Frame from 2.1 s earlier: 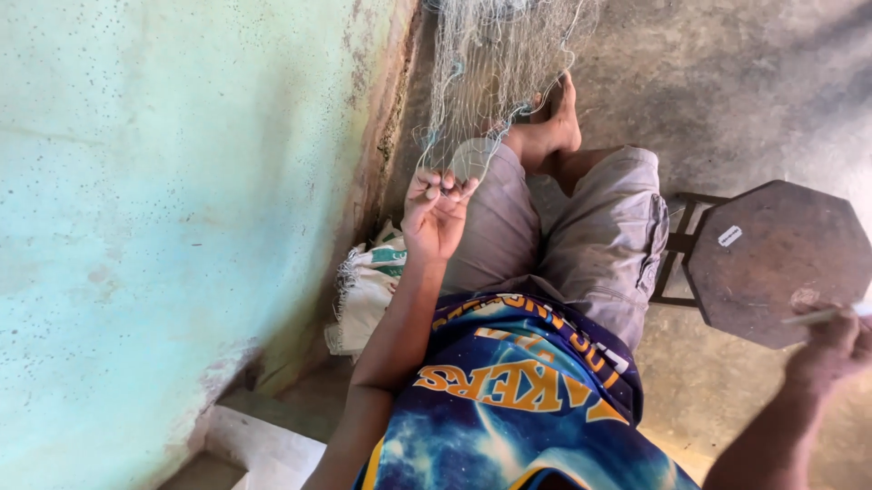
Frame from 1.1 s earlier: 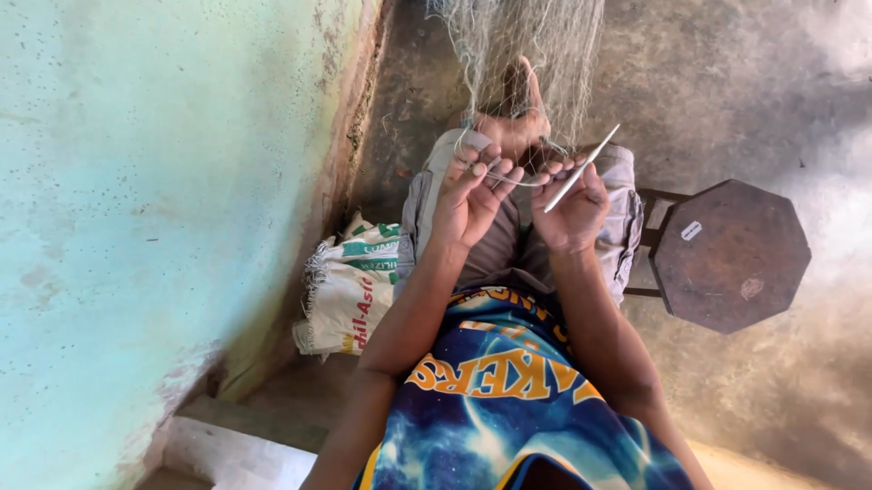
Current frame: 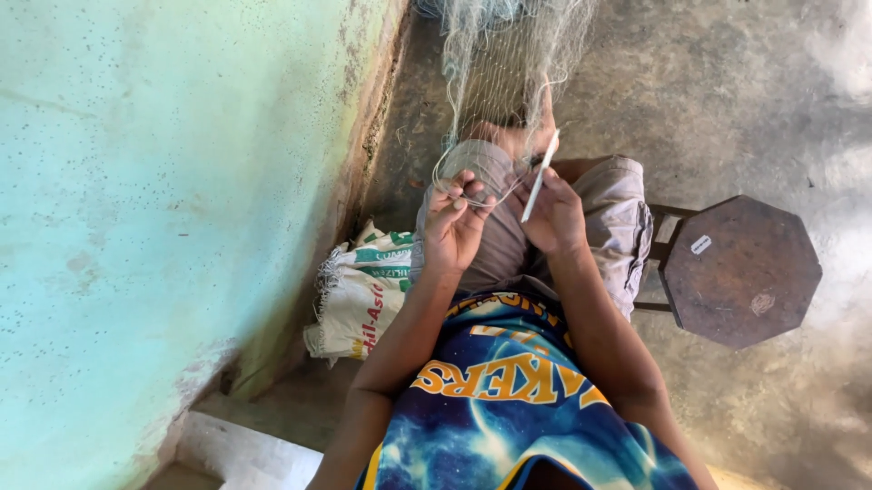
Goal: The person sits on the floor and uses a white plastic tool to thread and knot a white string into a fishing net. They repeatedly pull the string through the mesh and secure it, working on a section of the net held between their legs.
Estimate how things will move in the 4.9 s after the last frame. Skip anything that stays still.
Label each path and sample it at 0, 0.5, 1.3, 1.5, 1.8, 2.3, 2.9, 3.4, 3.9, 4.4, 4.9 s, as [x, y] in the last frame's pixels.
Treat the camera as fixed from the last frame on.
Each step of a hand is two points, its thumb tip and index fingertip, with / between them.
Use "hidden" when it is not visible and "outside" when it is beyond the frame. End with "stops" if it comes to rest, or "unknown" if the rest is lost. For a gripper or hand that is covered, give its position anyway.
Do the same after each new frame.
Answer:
white plastic netting needle: [540, 176] [510, 181] [482, 172] [462, 174] [489, 142] [507, 114] [584, 126] [552, 155] [557, 158] [538, 168] [560, 185]
fishing net with white string: [507, 79] [495, 68] [497, 53] [503, 47] [514, 51] [507, 56] [516, 55] [505, 58] [495, 63] [493, 73] [497, 77]
left hand: [464, 199]/[460, 192] [466, 189]/[455, 187] [465, 188]/[461, 184] [470, 189]/[460, 184] [475, 184]/[467, 177] [487, 168]/[464, 167] [483, 164]/[468, 159] [492, 163]/[474, 156] [482, 163]/[474, 159] [494, 178]/[491, 169] [476, 168]/[477, 166]
right hand: [547, 171]/[537, 173] [519, 192]/[524, 175] [493, 174]/[488, 157] [462, 178]/[469, 168] [487, 154]/[488, 143] [500, 119]/[492, 102] [577, 109]/[557, 97] [497, 172]/[495, 157] [517, 165]/[516, 156] [494, 178]/[512, 159] [584, 161]/[541, 160]

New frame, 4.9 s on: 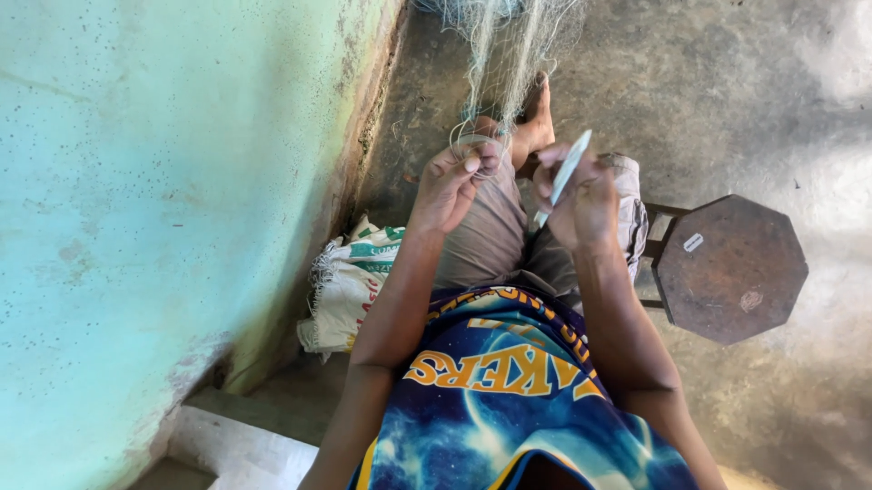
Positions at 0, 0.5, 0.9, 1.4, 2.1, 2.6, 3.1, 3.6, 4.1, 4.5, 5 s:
white plastic netting needle: [563, 178] [491, 229] [496, 184] [526, 150] [590, 172] [596, 219] [522, 264] [513, 267] [516, 261] [502, 267] [363, 110]
fishing net with white string: [501, 68] [510, 69] [512, 62] [511, 58] [497, 68] [496, 72] [506, 67] [502, 71] [497, 62] [496, 64] [517, 40]
left hand: [478, 161]/[479, 158] [476, 160]/[481, 155] [474, 160]/[475, 163] [485, 161]/[483, 162] [477, 151]/[475, 155] [482, 161]/[476, 167] [478, 156]/[476, 156] [484, 155]/[467, 157] [480, 143]/[458, 153] [475, 153]/[449, 162] [479, 165]/[451, 180]
right hand: [588, 154]/[544, 152] [495, 216]/[495, 209] [495, 173]/[503, 165] [521, 147]/[519, 134] [597, 170]/[587, 160] [608, 219]/[598, 210] [510, 266]/[502, 255] [503, 267]/[496, 256] [511, 261]/[501, 250] [503, 261]/[490, 255] [391, 127]/[371, 125]

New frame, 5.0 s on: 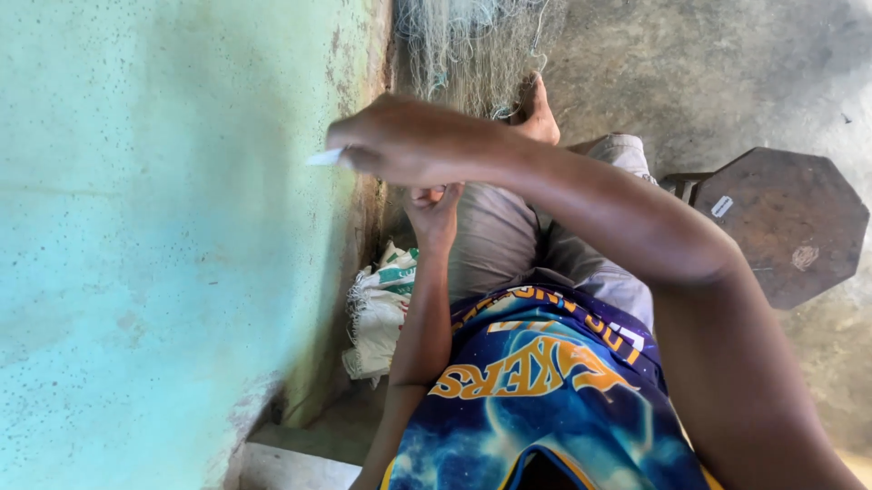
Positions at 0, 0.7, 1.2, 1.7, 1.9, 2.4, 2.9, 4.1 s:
white plastic netting needle: [331, 157] [492, 172] [481, 168] [471, 149] [511, 135] [486, 168] [474, 166] [514, 156]
fishing net with white string: [471, 57] [469, 80] [474, 77] [469, 71] [464, 75] [469, 80] [465, 77] [463, 84]
left hand: [464, 178]/[440, 197] [473, 172]/[453, 163] [475, 170]/[445, 179] [470, 176]/[449, 183] [472, 168]/[446, 180] [471, 170]/[442, 180] [470, 173]/[442, 179] [471, 165]/[449, 175]
right hand: [357, 166]/[343, 167] [496, 182]/[497, 166] [480, 173]/[487, 164] [469, 151]/[472, 142] [506, 136]/[494, 126] [491, 174]/[494, 161] [479, 168]/[480, 158] [520, 153]/[511, 144]

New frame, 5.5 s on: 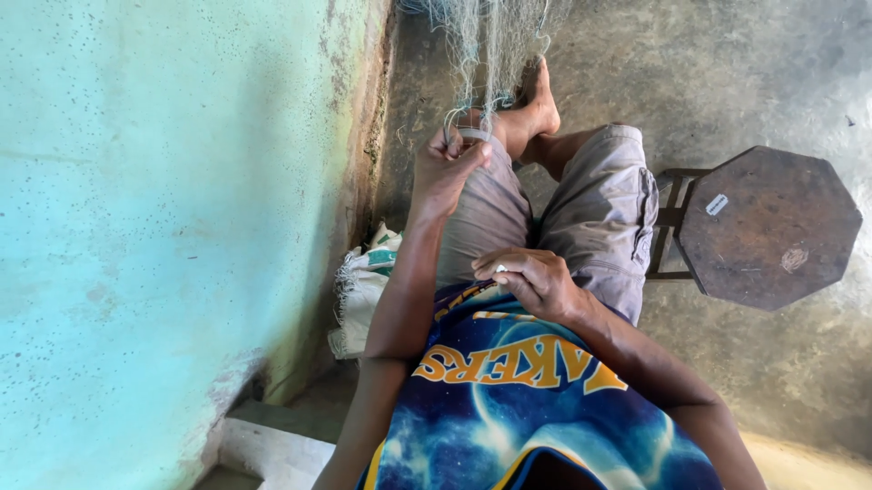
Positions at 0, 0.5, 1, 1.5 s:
white plastic netting needle: [501, 269] [576, 236] [561, 245] [496, 275]
fishing net with white string: [485, 57] [481, 48] [499, 38] [511, 43]
left hand: [490, 146]/[456, 155] [489, 150]/[461, 151] [508, 149]/[483, 151] [511, 167]/[483, 156]
right hand: [495, 274]/[484, 269] [607, 214]/[586, 215] [590, 231]/[570, 230] [491, 276]/[482, 269]

